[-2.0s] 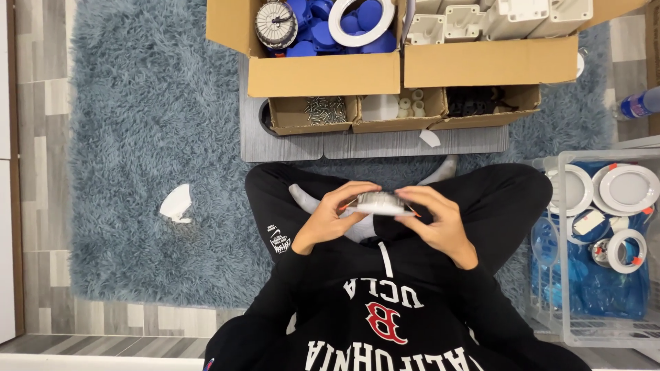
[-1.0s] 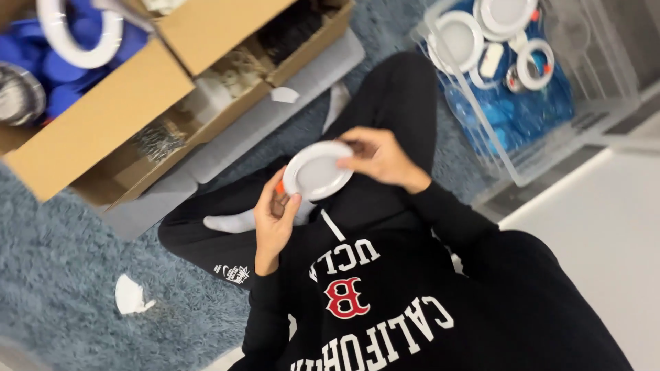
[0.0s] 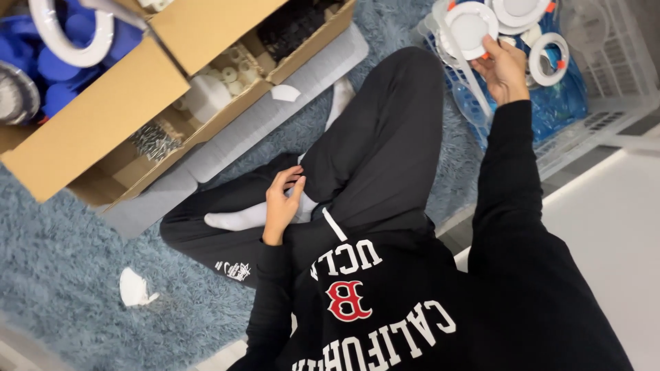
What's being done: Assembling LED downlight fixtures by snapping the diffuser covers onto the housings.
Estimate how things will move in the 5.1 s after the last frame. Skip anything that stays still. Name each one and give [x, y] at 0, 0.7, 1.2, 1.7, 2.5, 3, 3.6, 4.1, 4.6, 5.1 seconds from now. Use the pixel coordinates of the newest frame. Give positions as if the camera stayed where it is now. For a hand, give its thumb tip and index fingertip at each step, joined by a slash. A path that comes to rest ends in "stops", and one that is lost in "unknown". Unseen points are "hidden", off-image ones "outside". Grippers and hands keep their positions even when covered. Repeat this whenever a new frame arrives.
white downlight with orange clips: [471, 29] [456, 52] stops
white trim ring: [72, 21] [72, 21] outside outside [41, 169] [58, 152] [153, 104] [152, 104] [146, 108] [146, 108]
white diffuser disc: [206, 95] [206, 95] [206, 95] [206, 95] [205, 99] [204, 102] [284, 75] [268, 99] [259, 146] [180, 92]
left hand: [302, 179]/[302, 168] [59, 116]/[50, 106] outside [41, 47]/outside [103, 187]/[9, 198] [120, 173]/[48, 193] [208, 119]/[114, 110] [215, 140]/[132, 124] [276, 182]/[237, 138] [208, 121]/[161, 96]
right hand: [485, 38]/[482, 37] [451, 54]/[456, 41] [379, 74]/[385, 68] [320, 74]/[317, 69] [168, 147]/[212, 132] [203, 116]/[198, 110] [300, 96]/[302, 85] [294, 117]/[291, 105] [289, 159]/[284, 149] [290, 153]/[283, 147]

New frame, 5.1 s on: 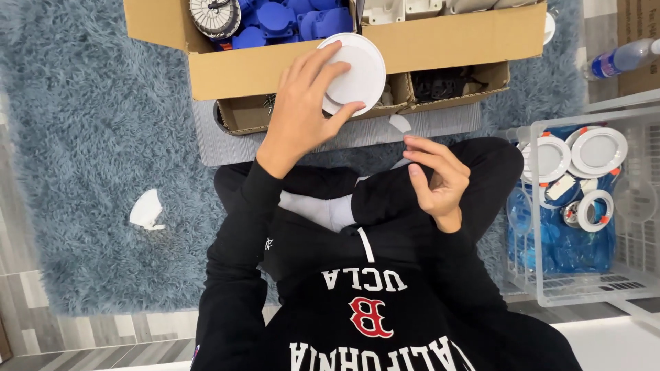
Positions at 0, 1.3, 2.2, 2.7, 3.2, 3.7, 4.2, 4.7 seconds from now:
white trim ring: [352, 72] [350, 72] [338, 91] stops
finned gray LED housing: [216, 13] [216, 13] [216, 13] [235, 26] [268, 46] [331, 85] [337, 85] [343, 82]
left hand: [361, 106]/[345, 71] [346, 85]/[348, 71] [331, 41]/[322, 31] unknown
right hand: [411, 162]/[406, 154] [363, 110]/[377, 91] [365, 113]/[381, 86] [383, 119]/[406, 87] [371, 114]/[393, 75] [380, 96]/[402, 61] [384, 82]/[382, 49] [369, 90]/[375, 59]

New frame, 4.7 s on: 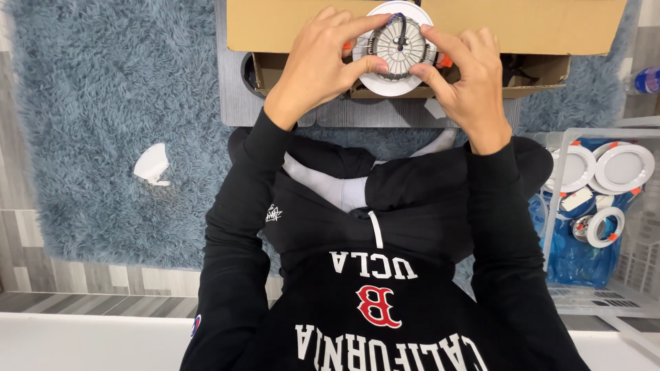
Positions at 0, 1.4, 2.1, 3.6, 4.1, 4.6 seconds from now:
white trim ring: [397, 49] [405, 53] [411, 165] [414, 168] [628, 186] [595, 171]
finned gray LED housing: [398, 47] [397, 53] [386, 165] [388, 174] [591, 180] hidden
left hand: [390, 64]/[386, 16] [397, 81]/[412, 31] [391, 200]/[398, 133] [394, 201]/[390, 147] [387, 194]/[391, 168] [362, 192]/[365, 171]
right hand: [412, 65]/[425, 32] [402, 69]/[422, 40] [381, 217]/[414, 116] [393, 215]/[399, 131] [574, 217]/[638, 168] [569, 159]/[616, 152]

